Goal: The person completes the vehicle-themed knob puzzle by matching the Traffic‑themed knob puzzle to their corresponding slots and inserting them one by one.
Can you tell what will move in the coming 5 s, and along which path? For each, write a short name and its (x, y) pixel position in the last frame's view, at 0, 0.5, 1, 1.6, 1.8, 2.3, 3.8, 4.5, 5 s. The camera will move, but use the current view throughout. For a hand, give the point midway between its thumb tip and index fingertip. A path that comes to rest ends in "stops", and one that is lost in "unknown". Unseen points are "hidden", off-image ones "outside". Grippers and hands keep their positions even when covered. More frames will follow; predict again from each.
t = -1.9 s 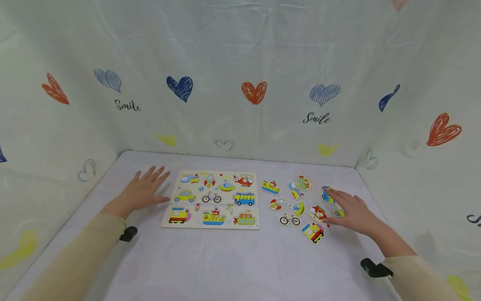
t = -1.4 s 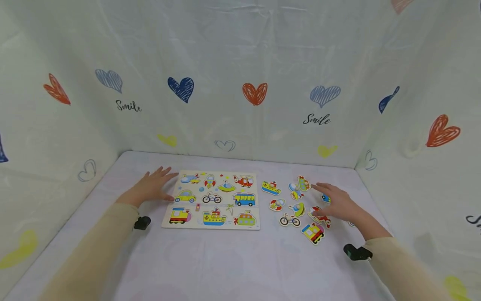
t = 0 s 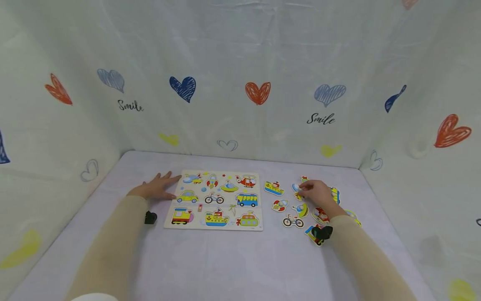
airplane puzzle piece: (298, 191) (297, 191) (293, 189) (272, 186) (264, 186) (243, 186) (198, 179) (192, 179) (191, 178)
right hand: (298, 191) (299, 190) (295, 188) (274, 185) (264, 185) (242, 184) (194, 176) stops

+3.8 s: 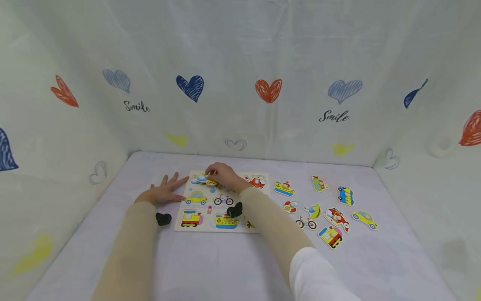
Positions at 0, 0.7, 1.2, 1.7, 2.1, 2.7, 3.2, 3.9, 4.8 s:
right hand: (202, 177) (196, 177) (199, 178) (200, 181) (200, 181) (200, 181) (208, 181) (252, 187) (287, 205)

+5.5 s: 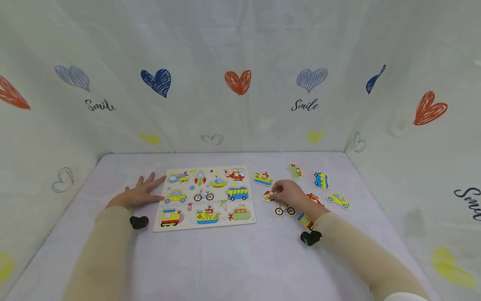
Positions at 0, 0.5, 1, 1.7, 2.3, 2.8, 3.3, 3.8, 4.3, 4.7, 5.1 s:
rocket puzzle piece: (271, 196) (269, 195) (258, 193) (238, 187) (222, 184) (211, 183) (202, 180) stops
right hand: (269, 197) (267, 196) (256, 193) (236, 188) (218, 184) (207, 182) (200, 180) stops

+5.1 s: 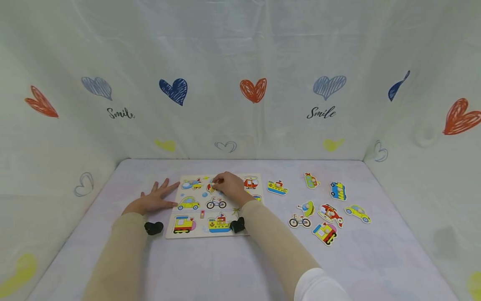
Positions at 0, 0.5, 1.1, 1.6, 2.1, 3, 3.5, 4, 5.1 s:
right hand: (209, 187) (209, 188) (209, 188) (214, 184) (225, 188) (279, 191) (302, 203) (305, 206) (305, 207)

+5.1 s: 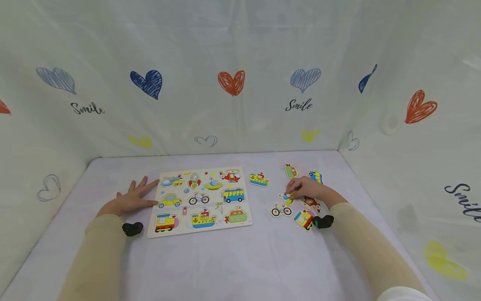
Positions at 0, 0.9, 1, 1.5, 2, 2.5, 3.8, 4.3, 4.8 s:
flying saucer puzzle piece: (289, 199) (288, 198) (287, 197) (273, 193) (258, 189) (242, 185) (213, 182) stops
right hand: (286, 198) (287, 196) (286, 195) (273, 192) (257, 189) (240, 184) (210, 180) (210, 184) (210, 184)

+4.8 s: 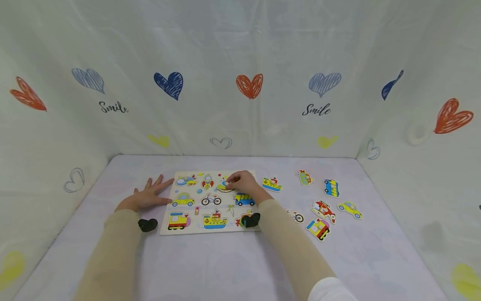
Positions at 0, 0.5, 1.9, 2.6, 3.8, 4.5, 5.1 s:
right hand: (223, 186) (222, 186) (222, 188) (223, 187) (265, 181) (297, 197) (316, 207)

